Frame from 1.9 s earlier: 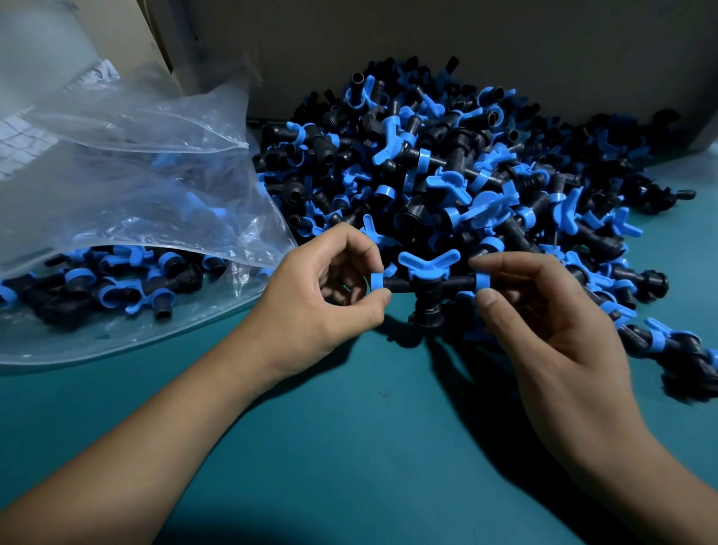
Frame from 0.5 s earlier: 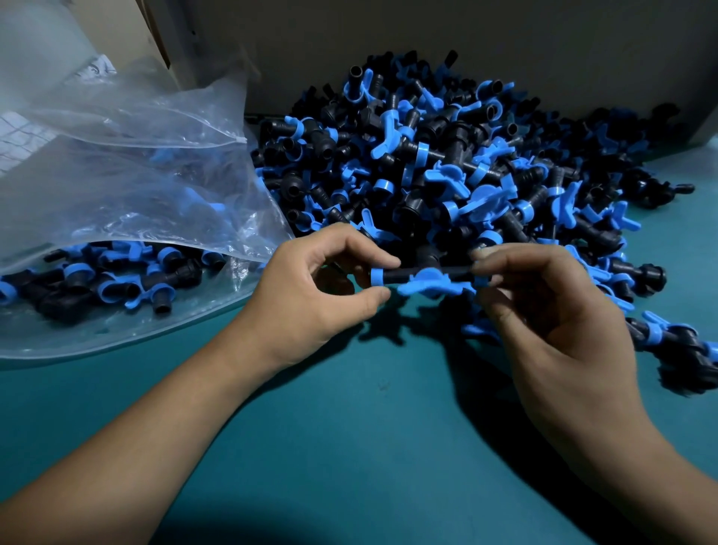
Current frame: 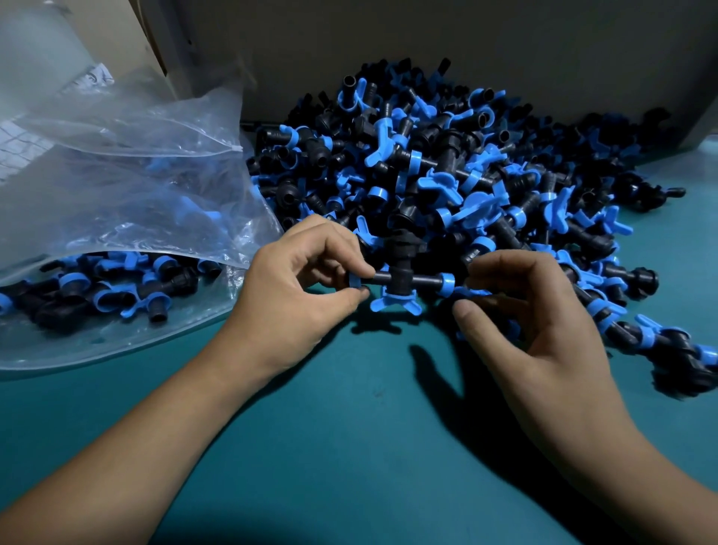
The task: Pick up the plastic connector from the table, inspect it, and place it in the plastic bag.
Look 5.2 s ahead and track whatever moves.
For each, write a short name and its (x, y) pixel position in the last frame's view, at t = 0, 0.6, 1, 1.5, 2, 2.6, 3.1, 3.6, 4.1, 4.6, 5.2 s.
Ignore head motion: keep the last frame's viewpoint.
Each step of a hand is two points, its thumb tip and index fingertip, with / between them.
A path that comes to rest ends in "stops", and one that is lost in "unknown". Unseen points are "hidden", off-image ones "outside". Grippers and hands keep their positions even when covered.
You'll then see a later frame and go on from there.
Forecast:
black and blue plastic valve connector: (401, 281) (407, 294) (391, 296) (406, 296) (416, 300) (420, 298) (261, 330) hidden hidden hidden hidden
black and blue plastic valve connector: hidden hidden hidden hidden hidden (350, 245) (350, 245) (350, 245) (350, 245) (369, 285) (394, 338)
left hand: (369, 295)/(365, 279) (368, 298)/(352, 292) (349, 290)/(348, 285) (371, 297)/(363, 276) (369, 304)/(368, 288) (390, 318)/(393, 301) (225, 340)/(241, 333) (66, 285)/(66, 278) (110, 289)/(79, 281) (335, 270)/(370, 213) (433, 388)/(419, 305)
right hand: (461, 302)/(478, 271) (446, 316)/(447, 308) (427, 332)/(419, 303) (439, 326)/(438, 317) (459, 323)/(462, 304) (460, 309)/(458, 286) (440, 332)/(424, 309) (453, 332)/(432, 321) (472, 317)/(458, 304) (472, 316)/(457, 307) (442, 330)/(428, 309)

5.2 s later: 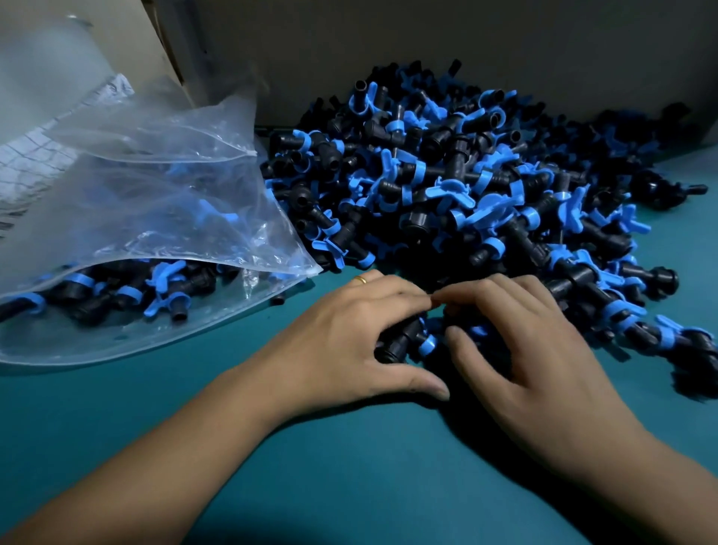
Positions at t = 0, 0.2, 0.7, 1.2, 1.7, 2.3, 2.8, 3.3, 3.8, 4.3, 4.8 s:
black and blue plastic valve connector: (406, 337) (391, 322) (432, 291) (435, 295) (417, 297) (426, 319) (413, 313) (165, 332) hidden hidden hidden
left hand: (446, 387)/(431, 305) (425, 344)/(419, 306) (406, 307)/(416, 284) (391, 291)/(394, 299) (378, 304)/(387, 286) (384, 301)/(375, 325) (380, 320)/(372, 326) (149, 365)/(160, 390) (66, 225)/(84, 254) (267, 286)/(245, 300) (308, 239)/(321, 216)
right hand: (455, 330)/(441, 309) (422, 355)/(416, 305) (470, 308)/(473, 289) (497, 282)/(485, 307) (457, 330)/(472, 307) (481, 295)/(489, 343) (468, 308)/(455, 289) (462, 325)/(440, 304) (435, 356)/(411, 342) (433, 361)/(416, 365) (437, 355)/(421, 361)

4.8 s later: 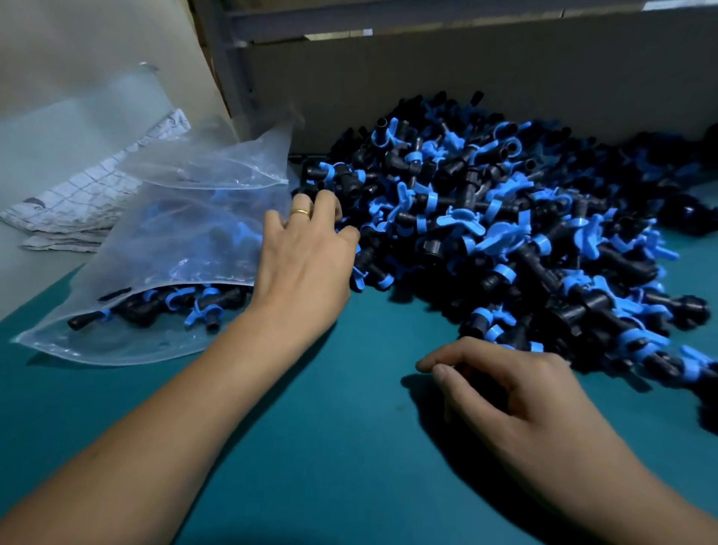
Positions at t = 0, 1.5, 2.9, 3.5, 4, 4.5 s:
black and blue plastic valve connector: (365, 265) (429, 305) (458, 319) (457, 312) (459, 313) (467, 313)
left hand: (329, 260)/(341, 239) (408, 311)/(430, 285) (423, 293)/(422, 303) (420, 324)/(413, 314) (423, 325)/(426, 293) (422, 329)/(427, 301)
right hand: (439, 372)/(424, 378) (462, 340)/(476, 287) (511, 293)/(512, 353) (490, 341)/(499, 322) (497, 334)/(500, 311) (500, 332)/(501, 315)

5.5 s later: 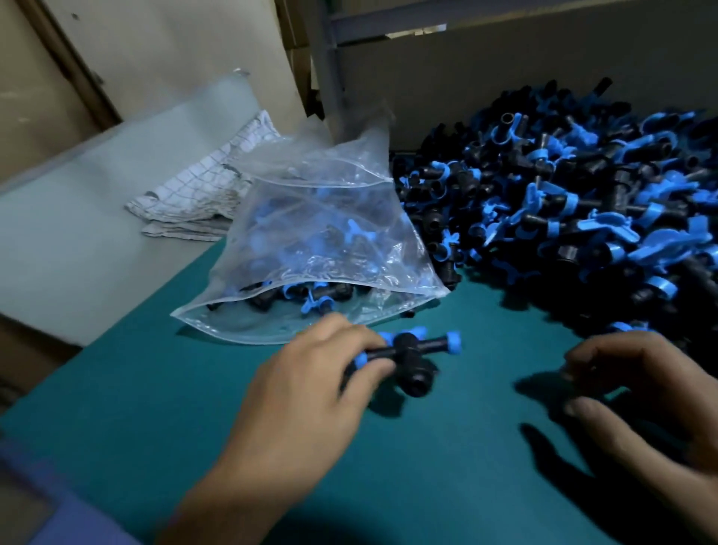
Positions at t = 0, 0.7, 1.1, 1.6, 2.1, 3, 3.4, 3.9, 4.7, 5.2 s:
black and blue plastic valve connector: (444, 256) (444, 256) (444, 256) (459, 259) (478, 251) (606, 349) (604, 328) (601, 317) (605, 312) (604, 312)
left hand: (390, 361)/(388, 353) (282, 289)/(265, 282) (310, 308)/(287, 303) (468, 255)/(440, 239) (478, 257)/(465, 241) (588, 347)/(577, 330) (566, 316)/(550, 335) (558, 298)/(540, 343) (558, 290)/(538, 338) (556, 292)/(536, 340)

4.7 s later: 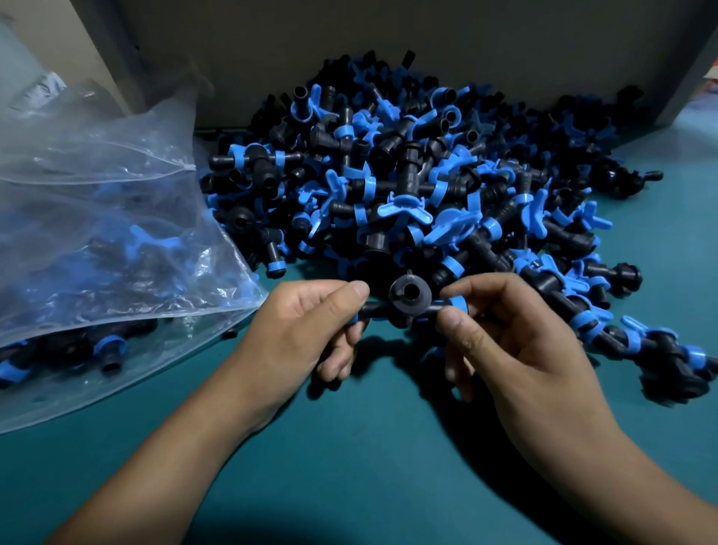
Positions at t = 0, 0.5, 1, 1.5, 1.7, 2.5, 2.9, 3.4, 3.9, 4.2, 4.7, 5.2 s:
black and blue plastic valve connector: (407, 302) (405, 304) (407, 301) (412, 338) (416, 318) (418, 330) (419, 334) (418, 330) (411, 326) (411, 326) (414, 322) (408, 318)
left hand: (363, 287)/(354, 341) (360, 290)/(352, 345) (360, 286)/(359, 343) (369, 308)/(338, 376) (382, 326)/(370, 327) (378, 329)/(364, 359) (376, 326)/(357, 362) (371, 324)/(356, 363) (367, 320)/(352, 363) (368, 319)/(353, 362) (371, 317)/(353, 363) (364, 312)/(352, 360)
right hand: (448, 319)/(443, 301) (446, 322)/(452, 303) (446, 322)/(434, 309) (470, 298)/(479, 383) (459, 302)/(461, 328) (458, 308)/(461, 339) (458, 310)/(461, 346) (456, 308)/(461, 349) (454, 306)/(463, 355) (453, 307)/(462, 356) (455, 301)/(463, 354) (456, 303)/(457, 347)

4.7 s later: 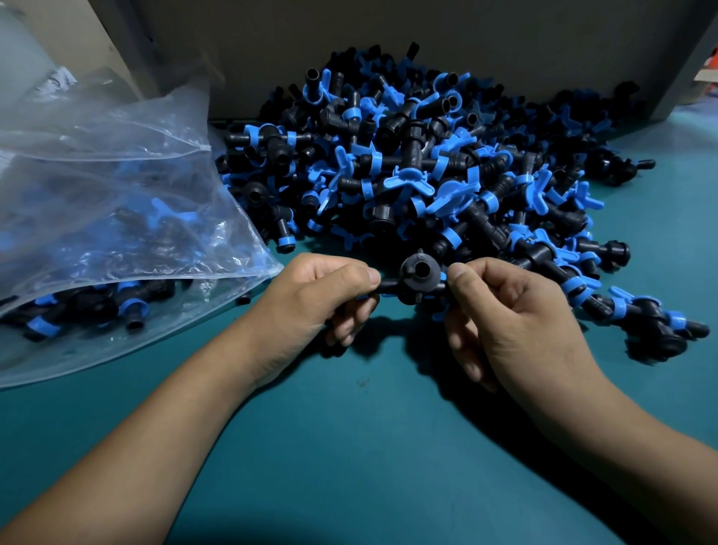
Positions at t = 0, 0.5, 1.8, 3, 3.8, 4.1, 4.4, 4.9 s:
black and blue plastic valve connector: hidden hidden hidden hidden (416, 274) (415, 290) (409, 273) (412, 259)

